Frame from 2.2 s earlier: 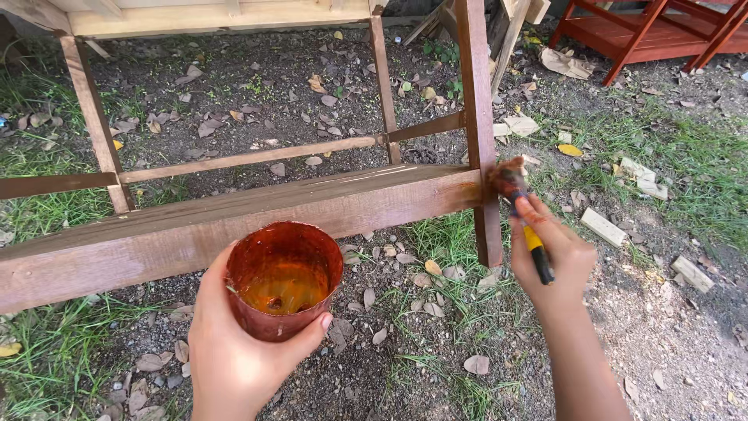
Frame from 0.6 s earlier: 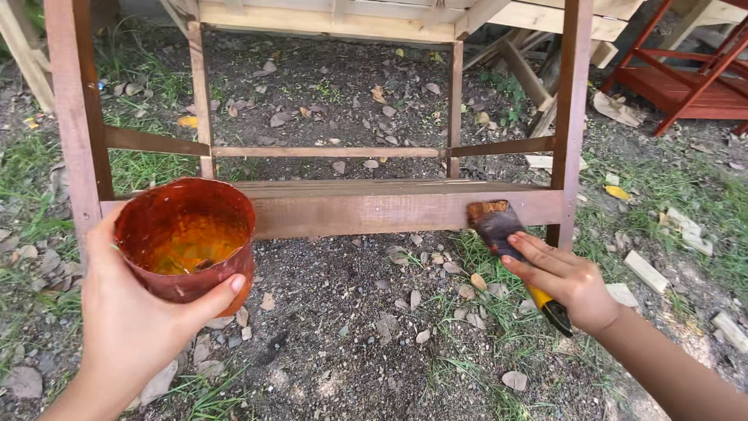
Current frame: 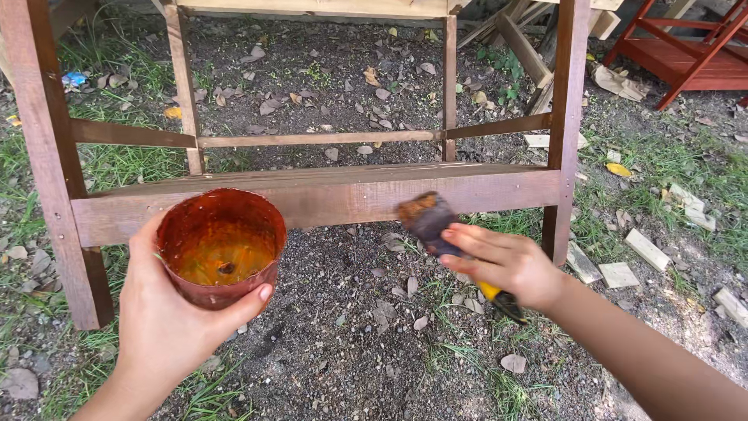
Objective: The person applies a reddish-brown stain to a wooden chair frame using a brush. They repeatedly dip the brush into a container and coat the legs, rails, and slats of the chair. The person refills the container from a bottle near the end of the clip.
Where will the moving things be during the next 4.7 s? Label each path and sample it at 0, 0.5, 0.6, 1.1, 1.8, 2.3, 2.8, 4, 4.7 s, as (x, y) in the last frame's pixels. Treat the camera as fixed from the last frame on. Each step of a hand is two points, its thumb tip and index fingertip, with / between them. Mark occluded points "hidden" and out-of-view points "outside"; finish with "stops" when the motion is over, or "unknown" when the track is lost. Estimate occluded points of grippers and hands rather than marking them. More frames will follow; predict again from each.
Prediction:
red-stained plastic cup: (220, 248) (246, 253) (279, 255) (279, 212) (270, 144) outside outside outside outside
paintbrush with yellow and black handle: (462, 255) (397, 248) (410, 230) (375, 297) (315, 210) (255, 233) (318, 240) (187, 245) (196, 252)
left hand: (264, 286)/(174, 211) (277, 300)/(199, 211) (290, 296)/(237, 208) (285, 247)/(252, 176) (261, 176)/(237, 96) (66, 218)/outside (15, 205)/outside outside (21, 191)/outside
right hand: (469, 277)/(451, 258) (401, 266)/(382, 251) (402, 237)/(393, 220) (381, 311)/(342, 282) (312, 220)/(281, 190) (271, 245)/(235, 231) (331, 251)/(295, 236) (204, 253)/(167, 249) (182, 257)/(193, 236)

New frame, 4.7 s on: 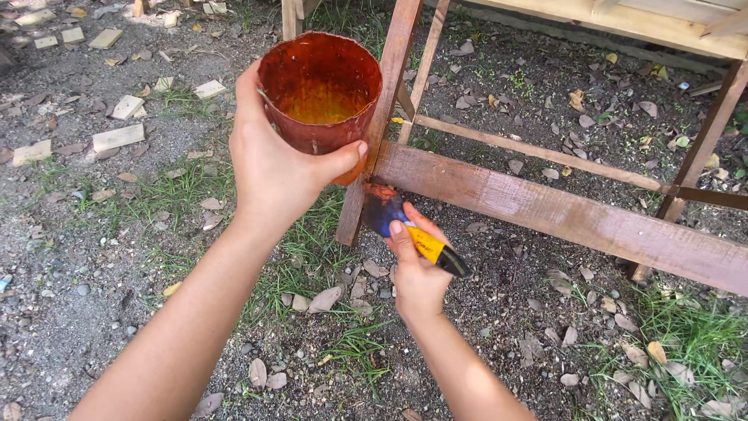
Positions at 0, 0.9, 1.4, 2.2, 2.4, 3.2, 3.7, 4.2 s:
red-stained plastic cup: (320, 99) (310, 116) (302, 104) (254, 98) (251, 97) (295, 102) (345, 113) (378, 109)
paintbrush with yellow and black handle: (409, 232) (406, 269) (394, 303) (417, 211) (366, 212) (475, 204) (706, 299) (463, 215)
left hand: (358, 144)/(276, 56) (349, 157)/(274, 78) (347, 147)/(267, 76) (302, 134)/(215, 69) (297, 134)/(209, 68) (340, 142)/(259, 67) (383, 159)/(312, 75) (418, 154)/(354, 75)
right hand: (399, 232)/(410, 216) (401, 262)/(411, 245) (389, 300)/(395, 282) (401, 203)/(398, 192) (372, 225)/(350, 196) (467, 194)/(484, 188) (700, 287)/(727, 286) (452, 218)/(460, 205)

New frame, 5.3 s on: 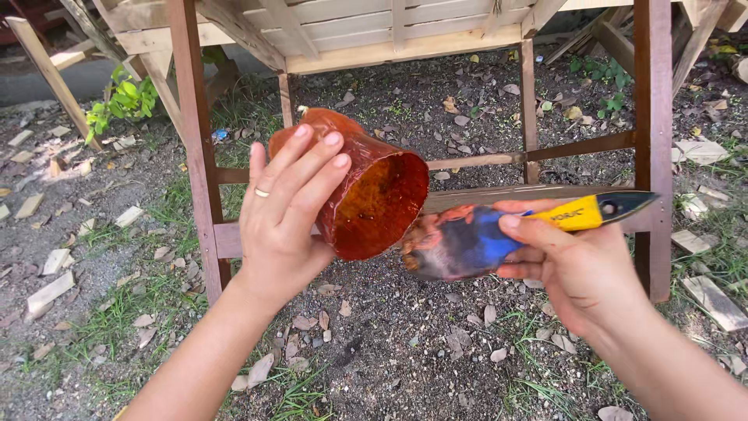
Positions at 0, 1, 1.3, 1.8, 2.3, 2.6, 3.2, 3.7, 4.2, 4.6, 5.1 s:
red-stained plastic cup: (356, 189) (432, 178) (459, 190) (297, 189) (264, 205) (228, 201) (196, 209) (162, 201) (196, 202) (192, 195) (139, 202)
paintbrush with yellow and black handle: (520, 232) (465, 220) (528, 255) (467, 289) (372, 288) (510, 295) (468, 266) (288, 260) (466, 231) (376, 234) (319, 255)
left hand: (344, 205)/(346, 161) (424, 196)/(457, 144) (452, 231)/(466, 141) (318, 230)/(249, 158) (298, 240)/(214, 184) (274, 235)/(181, 187) (247, 242)/(147, 196) (225, 232)/(110, 194) (245, 230)/(141, 188) (243, 226)/(133, 185) (202, 232)/(83, 196)
right hand: (509, 223)/(506, 208) (453, 231)/(440, 211) (501, 256)/(491, 240) (477, 302)/(455, 287) (388, 304)/(367, 291) (524, 309)/(490, 294) (479, 285)/(451, 271) (302, 275)/(276, 264) (465, 240)/(449, 233) (391, 250)/(364, 239) (335, 271)/(311, 265)

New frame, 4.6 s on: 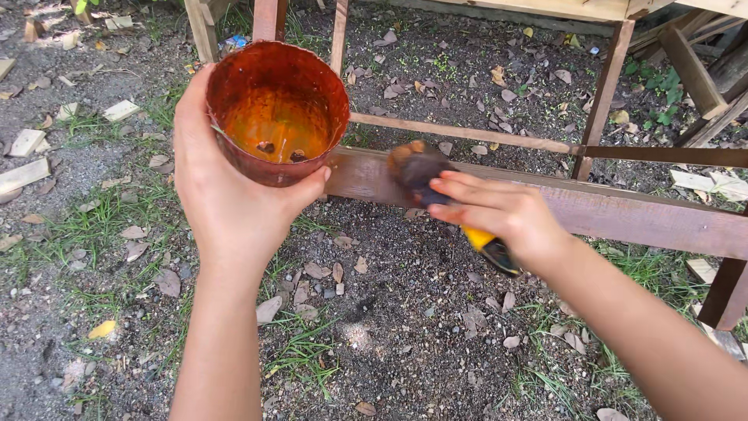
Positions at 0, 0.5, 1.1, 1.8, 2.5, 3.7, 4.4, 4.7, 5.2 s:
red-stained plastic cup: (277, 113) (210, 106) (265, 95) (504, 220) (453, 200) (448, 198) (499, 238) (543, 241) (639, 232)
paintbrush with yellow and black handle: (453, 208) (378, 216) (437, 235) outside (691, 253) (635, 257) (721, 295) outside (613, 319)
left hand: (320, 166)/(215, 81) (269, 161)/(147, 78) (318, 152)/(211, 58) (508, 266)/(487, 169) (464, 243)/(435, 151) (456, 242)/(426, 157) (489, 264)/(494, 196) (524, 268)/(559, 205) (583, 243)/(659, 227)
right hand: (466, 229)/(440, 210) (391, 237)/(369, 224) (451, 251)/(427, 244) outside (674, 239)/(686, 232) (617, 244)/(635, 234) (696, 289)/(710, 273) outside (616, 306)/(624, 297)

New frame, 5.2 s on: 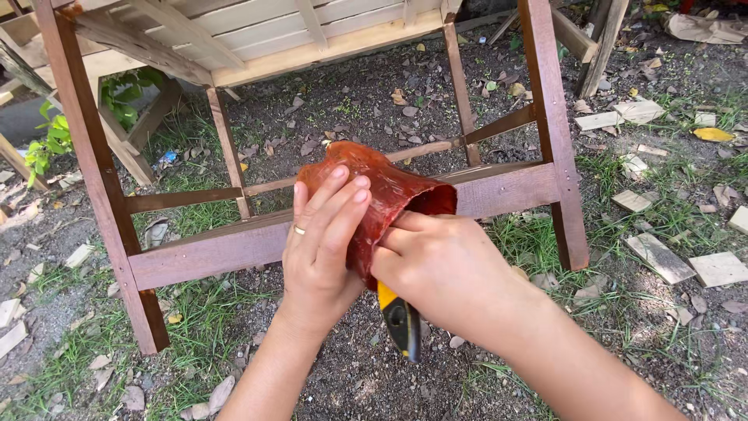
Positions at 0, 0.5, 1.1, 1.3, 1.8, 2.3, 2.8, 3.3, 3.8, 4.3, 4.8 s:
red-stained plastic cup: (383, 205) (389, 196) (345, 167) (302, 177) (271, 214) (279, 243) (341, 254) (358, 264) (344, 265) (340, 272) (359, 275)
paintbrush with yellow and black handle: (390, 287) (446, 252) (516, 254) (483, 271) (487, 279) (521, 259) (450, 300) (523, 261) (588, 236) (632, 195) (533, 228)
left hand: (368, 228)/(362, 199) (373, 228)/(380, 192) (358, 194)/(317, 133) (329, 216)/(240, 148) (312, 242)/(191, 208) (316, 275)/(204, 230) (371, 294)/(273, 238) (393, 296)/(306, 237) (385, 298)/(284, 247) (380, 311)/(277, 259) (389, 312)/(299, 257)
right hand: (393, 274)/(391, 264) (428, 261)/(413, 228) (489, 253)/(472, 222) (479, 274)/(462, 257) (482, 284)/(465, 269) (526, 265)/(510, 252) (456, 307)/(452, 291) (514, 257)/(514, 245) (571, 237)/(574, 226) (612, 195)/(626, 184) (521, 235)/(519, 219)

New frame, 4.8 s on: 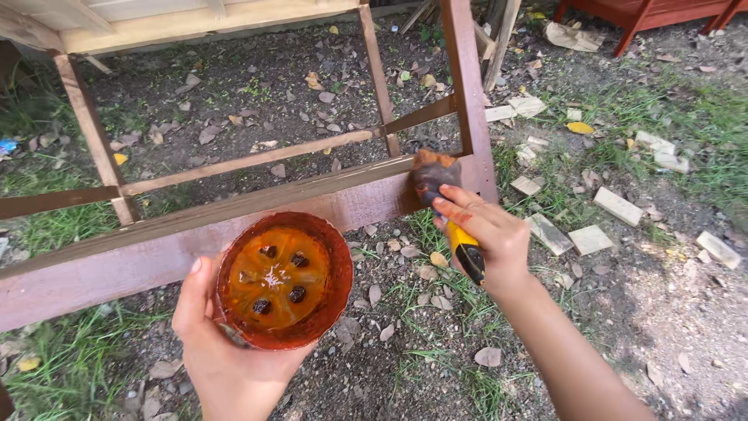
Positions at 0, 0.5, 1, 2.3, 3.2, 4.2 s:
red-stained plastic cup: (283, 281) (335, 240) (316, 227) (104, 199) (288, 202) (87, 221)
paintbrush with yellow and black handle: (451, 216) (509, 207) (460, 224) (397, 205) (573, 126) (573, 35)
left hand: (319, 316)/(206, 267) (368, 282)/(286, 205) (365, 281)/(283, 196) (205, 250)/(30, 158) (329, 257)/(238, 164) (197, 272)/outside
right hand: (441, 223)/(440, 208) (502, 208)/(513, 176) (442, 226)/(460, 199) (388, 204)/(389, 184) (556, 123)/(569, 90) (544, 37)/(535, 16)

